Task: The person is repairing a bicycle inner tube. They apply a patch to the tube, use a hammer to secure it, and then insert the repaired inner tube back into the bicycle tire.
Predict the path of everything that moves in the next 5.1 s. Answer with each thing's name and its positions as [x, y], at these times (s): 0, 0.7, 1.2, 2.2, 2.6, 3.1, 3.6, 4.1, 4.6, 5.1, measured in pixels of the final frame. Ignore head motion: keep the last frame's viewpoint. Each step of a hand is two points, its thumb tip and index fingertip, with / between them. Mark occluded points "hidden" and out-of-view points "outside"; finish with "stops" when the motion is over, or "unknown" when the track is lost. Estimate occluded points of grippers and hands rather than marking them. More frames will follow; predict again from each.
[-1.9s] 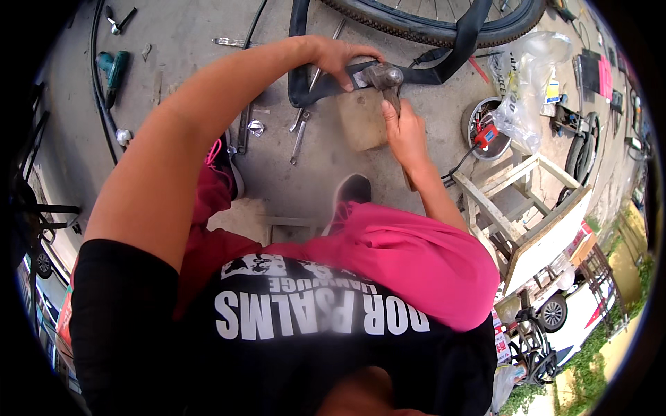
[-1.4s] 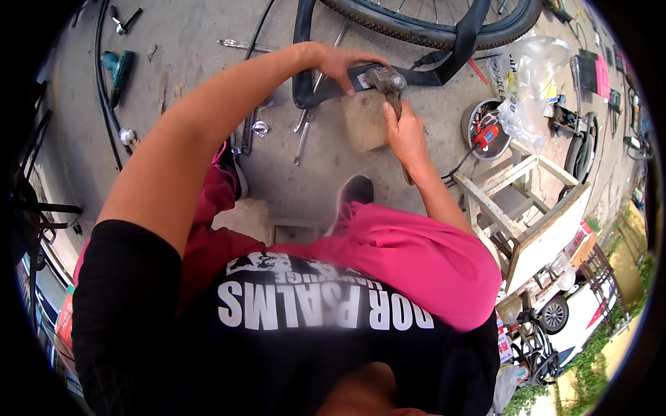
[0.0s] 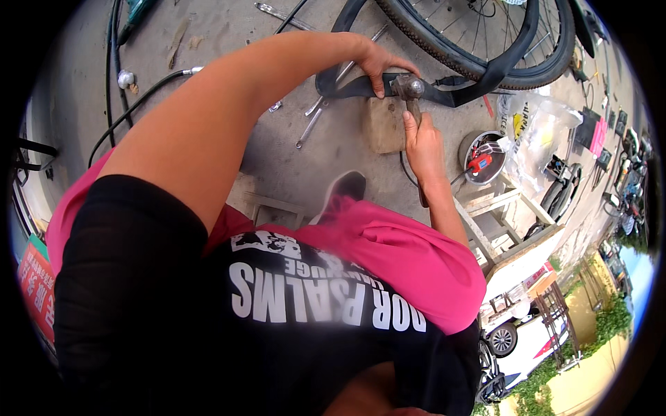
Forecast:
ball-peen hammer with wooden handle: [413, 108] [414, 112] [415, 106] [420, 106] [429, 101] [432, 99] [427, 104] [458, 132] [413, 146] [405, 143]
black patched bicycle inner tube: [389, 85] [387, 91] [390, 88] [392, 87] [398, 91] [399, 89] [394, 90] [395, 85] [368, 89] [365, 95]
left hand: [375, 100]/[420, 82] [376, 99]/[420, 81] [380, 103]/[419, 81] [377, 99]/[415, 83] [380, 102]/[411, 83] [381, 105]/[410, 80] [382, 101]/[416, 77] [376, 101]/[414, 77] [348, 103]/[391, 82] [344, 107]/[386, 89]
right hand: [403, 119]/[415, 127] [406, 117]/[420, 124] [415, 110]/[423, 122] [422, 107]/[427, 116] [425, 104]/[427, 115] [430, 104]/[431, 116] [427, 109]/[425, 116] [460, 130]/[445, 136] [416, 148]/[402, 148] [397, 146]/[405, 144]

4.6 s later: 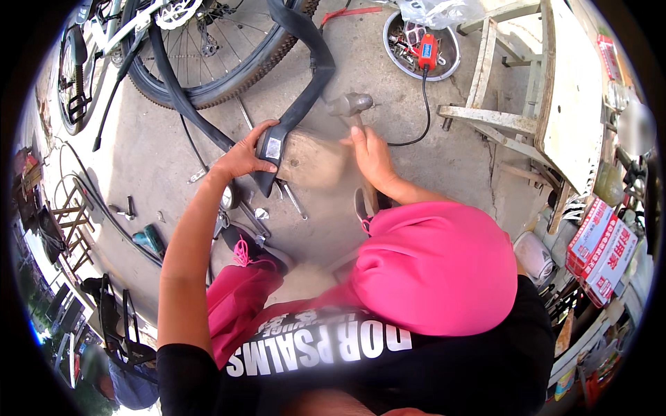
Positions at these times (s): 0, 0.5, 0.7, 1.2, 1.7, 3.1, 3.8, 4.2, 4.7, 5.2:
ball-peen hammer with wooden handle: [356, 125] [324, 149] [312, 153] [313, 144] [309, 153] [301, 148] [313, 113] [312, 85] [309, 110] [301, 150]
black patched bicycle inner tube: [273, 148] [281, 150] [280, 149] [287, 146] [285, 149] [289, 149] [286, 149] [280, 141] [289, 154] [288, 154]
left hand: [276, 171]/[279, 121] [281, 173]/[286, 126] [282, 171]/[287, 125] [285, 172]/[288, 121] [285, 171]/[291, 122] [287, 170]/[291, 120] [277, 188]/[268, 180] [259, 176]/[261, 171] [283, 169]/[281, 176] [287, 167]/[278, 172]
right hand: [354, 126]/[356, 135] [318, 161]/[330, 145] [309, 166]/[321, 150] [306, 152]/[323, 145] [305, 163]/[321, 149] [300, 158]/[321, 146] [320, 120]/[313, 107] [313, 101]/[316, 86] [310, 122]/[313, 103] [295, 159]/[314, 153]

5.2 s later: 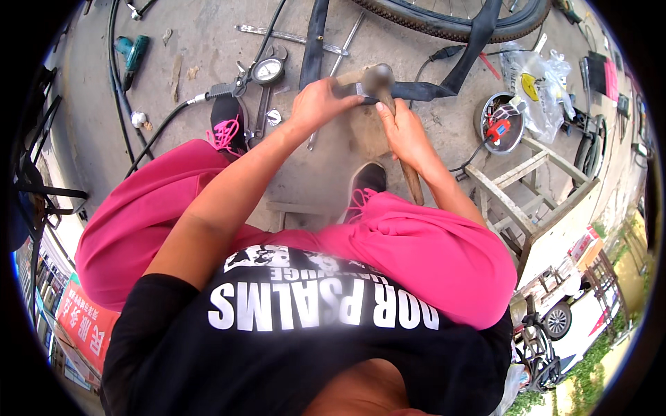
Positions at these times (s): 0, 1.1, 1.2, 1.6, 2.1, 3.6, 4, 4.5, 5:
ball-peen hammer with wooden handle: [387, 102] [373, 102] [374, 99] [387, 98] [396, 115] [383, 104] [393, 95] [422, 163] [430, 198]
black patched bicycle inner tube: [362, 92] [358, 92] [359, 91] [366, 88] [364, 87] [367, 88] [361, 82] [338, 75] [354, 54]
left hand: [354, 100]/[334, 95] [347, 88]/[337, 94] [347, 89]/[338, 94] [348, 86]/[337, 92] [349, 87]/[337, 95] [352, 86]/[341, 95] [347, 86]/[338, 95] [335, 80]/[327, 89] [354, 61]/[351, 65]
right hand: [381, 104]/[389, 113] [366, 99]/[383, 106] [370, 97]/[384, 106] [381, 96]/[391, 109] [389, 114]/[394, 112] [377, 104]/[393, 110] [384, 100]/[393, 106] [406, 171]/[413, 171] [427, 184]/[439, 187]

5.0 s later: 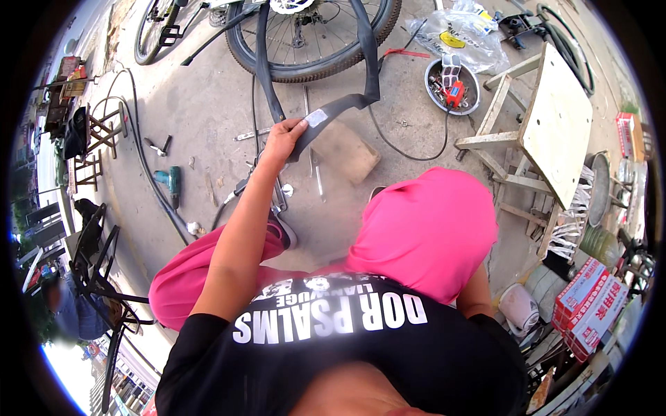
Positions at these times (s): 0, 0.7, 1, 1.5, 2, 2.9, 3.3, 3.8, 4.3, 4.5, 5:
ball-peen hammer with wooden handle: [432, 186] [466, 217] hidden hidden hidden hidden hidden hidden hidden hidden hidden
black patched bicycle inner tube: [316, 119] [325, 132] [340, 141] [299, 150] [324, 96] outside outside outside stops
wooden block: [346, 152] [346, 152] [472, 223] [478, 266] hidden hidden hidden hidden hidden hidden hidden
left hand: [304, 122]/[309, 126] [291, 124]/[299, 129] [325, 142]/[322, 139] [310, 132]/[309, 137] [322, 109]/[328, 108] [204, 51]/[209, 42] [198, 32]/[207, 29] [288, 79]/[278, 91] [291, 82]/[291, 86] [284, 82]/[287, 84] [283, 79]/[285, 82]
right hand: [439, 181]/[452, 177] [387, 169]/[393, 135] [463, 234]/[488, 207] [494, 172]/[492, 165] [346, 15]/[343, 18] unknown

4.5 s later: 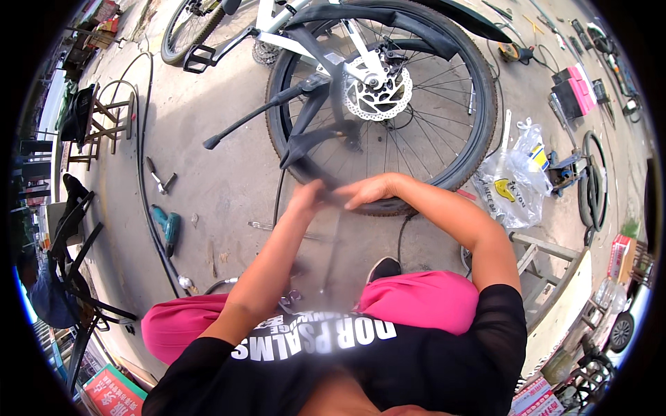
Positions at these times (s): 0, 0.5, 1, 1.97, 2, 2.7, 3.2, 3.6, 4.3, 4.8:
black patched bicycle inner tube: [333, 64] [333, 64] [333, 64] [333, 64] [333, 64] [352, 130] [346, 124] [349, 122] [269, 52] [310, 50]
left hand: [323, 182]/[325, 181] [323, 179]/[324, 179] [313, 171]/[314, 168] [351, 198]/[355, 172] [357, 196]/[361, 168] [334, 205]/[346, 190] [342, 204]/[356, 192] [346, 202]/[363, 189] stops
right hand: [349, 210]/[333, 197] [382, 213]/[368, 204] [392, 210]/[392, 202] [426, 209]/[425, 203] [425, 210]/[423, 203] [367, 164]/[360, 155] [329, 154]/[326, 153] [327, 161]/[323, 158] [305, 18]/[296, 28] [344, 30]/[343, 30]

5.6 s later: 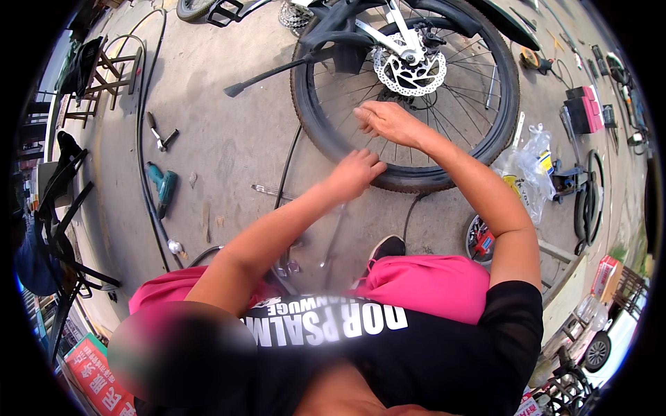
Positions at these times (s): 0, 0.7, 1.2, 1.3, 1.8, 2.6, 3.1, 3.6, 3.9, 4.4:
left hand: [368, 177]/[380, 169] [373, 182]/[374, 179] [366, 183]/[373, 178] [352, 169]/[358, 160] [332, 166]/[335, 156] [335, 165]/[339, 153] [339, 167]/[347, 154] [331, 156]/[330, 142] stops
right hand: [353, 111]/[357, 110] [356, 142]/[345, 165] [337, 144]/[332, 152] [342, 158]/[334, 157] [376, 182]/[361, 173] [343, 174]/[329, 153] [381, 191]/[365, 178] [379, 178]/[370, 164] [338, 176]/[331, 160] [402, 190]/[391, 186]

